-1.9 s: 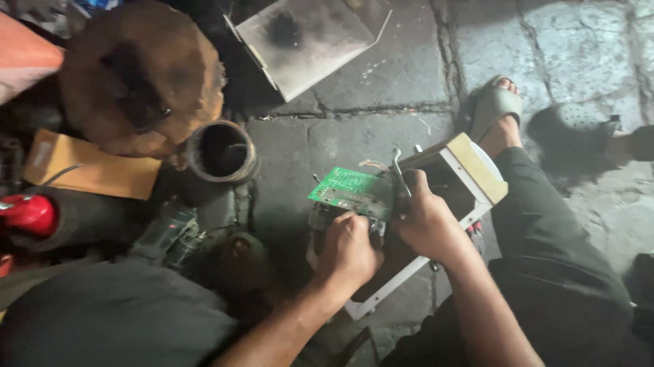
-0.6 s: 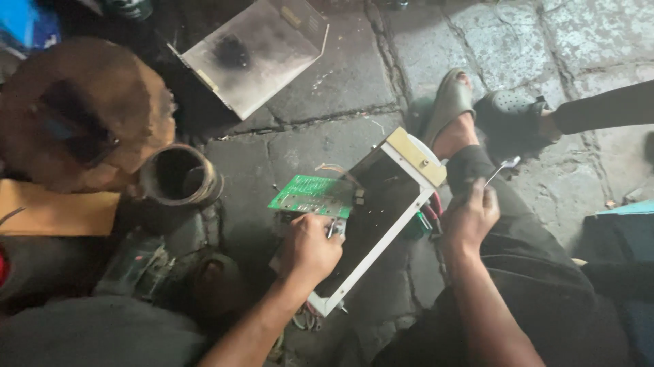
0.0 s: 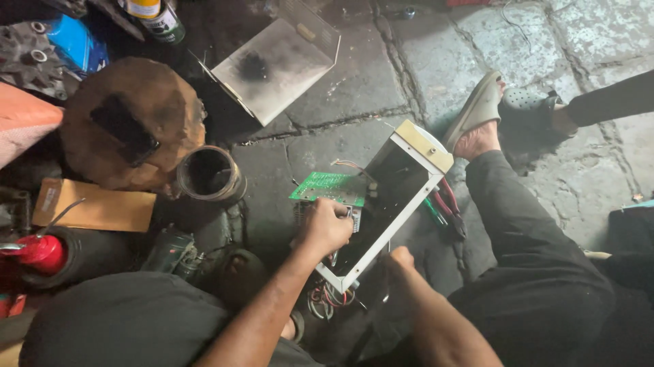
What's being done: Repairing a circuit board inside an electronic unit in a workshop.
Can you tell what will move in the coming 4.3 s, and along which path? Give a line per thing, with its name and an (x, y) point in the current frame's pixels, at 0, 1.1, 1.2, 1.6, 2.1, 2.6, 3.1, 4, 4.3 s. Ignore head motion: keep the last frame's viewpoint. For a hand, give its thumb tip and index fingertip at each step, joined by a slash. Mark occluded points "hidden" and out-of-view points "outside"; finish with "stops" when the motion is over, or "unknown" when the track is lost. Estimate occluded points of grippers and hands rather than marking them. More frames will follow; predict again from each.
left hand: (349, 217)/(353, 219) (344, 219)/(347, 210) (344, 219)/(348, 211) (340, 221)/(348, 212) (342, 214)/(344, 212) (348, 214)/(350, 209) (345, 211)/(350, 204) (343, 211)/(347, 206) (343, 211)/(347, 208)
right hand: (384, 257)/(392, 260) (352, 225)/(362, 209) (354, 221)/(364, 204) (364, 219)/(366, 214) (367, 216)/(363, 209) (367, 226)/(370, 205) (438, 152)/(436, 142) (361, 207)/(370, 184) (365, 207)/(368, 183)

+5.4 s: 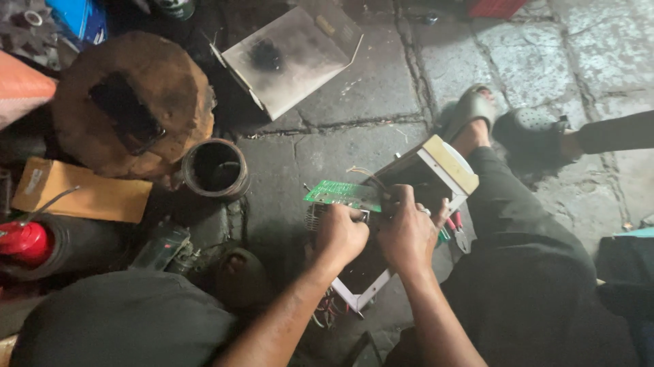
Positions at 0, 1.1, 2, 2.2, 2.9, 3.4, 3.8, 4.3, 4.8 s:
right hand: (383, 216)/(396, 190) (378, 211)/(396, 188) (387, 210)/(401, 191) (393, 214)/(399, 187) (385, 241)/(382, 204) (383, 239)/(382, 211) (379, 239)/(379, 209) (389, 219)/(400, 185) (390, 213)/(399, 186)

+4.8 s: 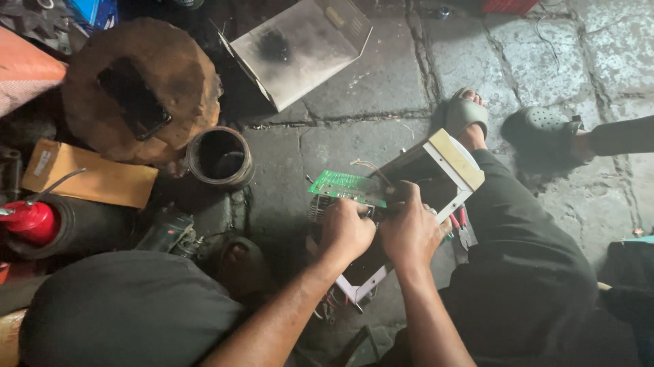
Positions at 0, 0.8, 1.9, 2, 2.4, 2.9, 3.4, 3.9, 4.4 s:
small silver metal tool: hidden hidden hidden hidden (373, 220) (351, 173) (307, 151) hidden hidden
left hand: (366, 219)/(368, 213) (365, 220)/(368, 209) (357, 227)/(360, 221) (360, 226)/(362, 219) (368, 227)/(375, 203) (362, 180)/(361, 173) (324, 149)/(327, 141) (449, 280)/(424, 209) (376, 159)/(381, 145)
right hand: (391, 212)/(400, 185) (379, 212)/(392, 186) (404, 204)/(415, 180) (404, 203)/(416, 180) (410, 196)/(419, 180) (417, 220)/(415, 204) (390, 237)/(381, 216) (414, 254)/(409, 250) (395, 262)/(391, 264)

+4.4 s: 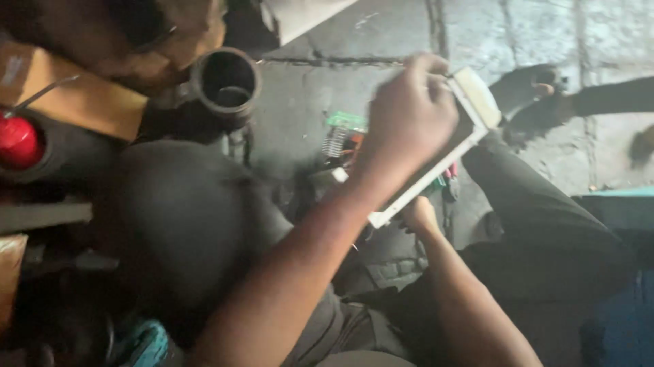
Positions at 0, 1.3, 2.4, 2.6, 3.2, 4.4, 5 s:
green circuit board with heat sinks: (347, 128) (347, 128) (338, 141) (341, 141) (339, 136) (344, 140) (345, 138)
left hand: (437, 77)/(442, 64) (403, 127)/(398, 111) (373, 148)/(354, 137) (375, 146)/(359, 138) (376, 143)/(371, 136) unknown
right hand: (402, 206)/(397, 208) (448, 191)/(453, 182) (401, 158)/(424, 134) (405, 159)/(432, 127) (403, 150)/(420, 128) (398, 157)/(405, 136) (397, 159)/(403, 135)

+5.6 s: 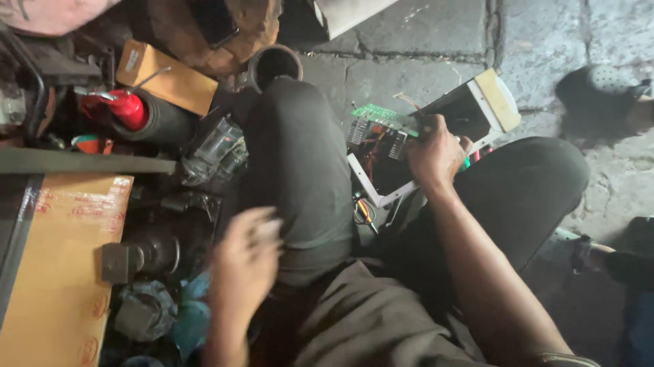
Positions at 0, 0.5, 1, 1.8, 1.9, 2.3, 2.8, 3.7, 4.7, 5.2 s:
green circuit board with heat sinks: (384, 123) (395, 117) (397, 117) (392, 119) (391, 122) (386, 122) stops
left hand: (271, 234)/(273, 220) (402, 124)/(396, 125) (399, 120)/(397, 132) (403, 132)/(401, 133) (403, 140)/(401, 135) (407, 155)/(402, 138) (403, 142)/(400, 141) (414, 152)/(403, 138) stops
right hand: (415, 144)/(426, 123) (421, 139)/(435, 119) (421, 138)/(445, 111) (424, 134)/(437, 119) (422, 137)/(431, 125) (422, 139)/(428, 129) (425, 138)/(428, 125) (422, 132)/(449, 120) (421, 136)/(442, 125) (416, 137)/(444, 126)

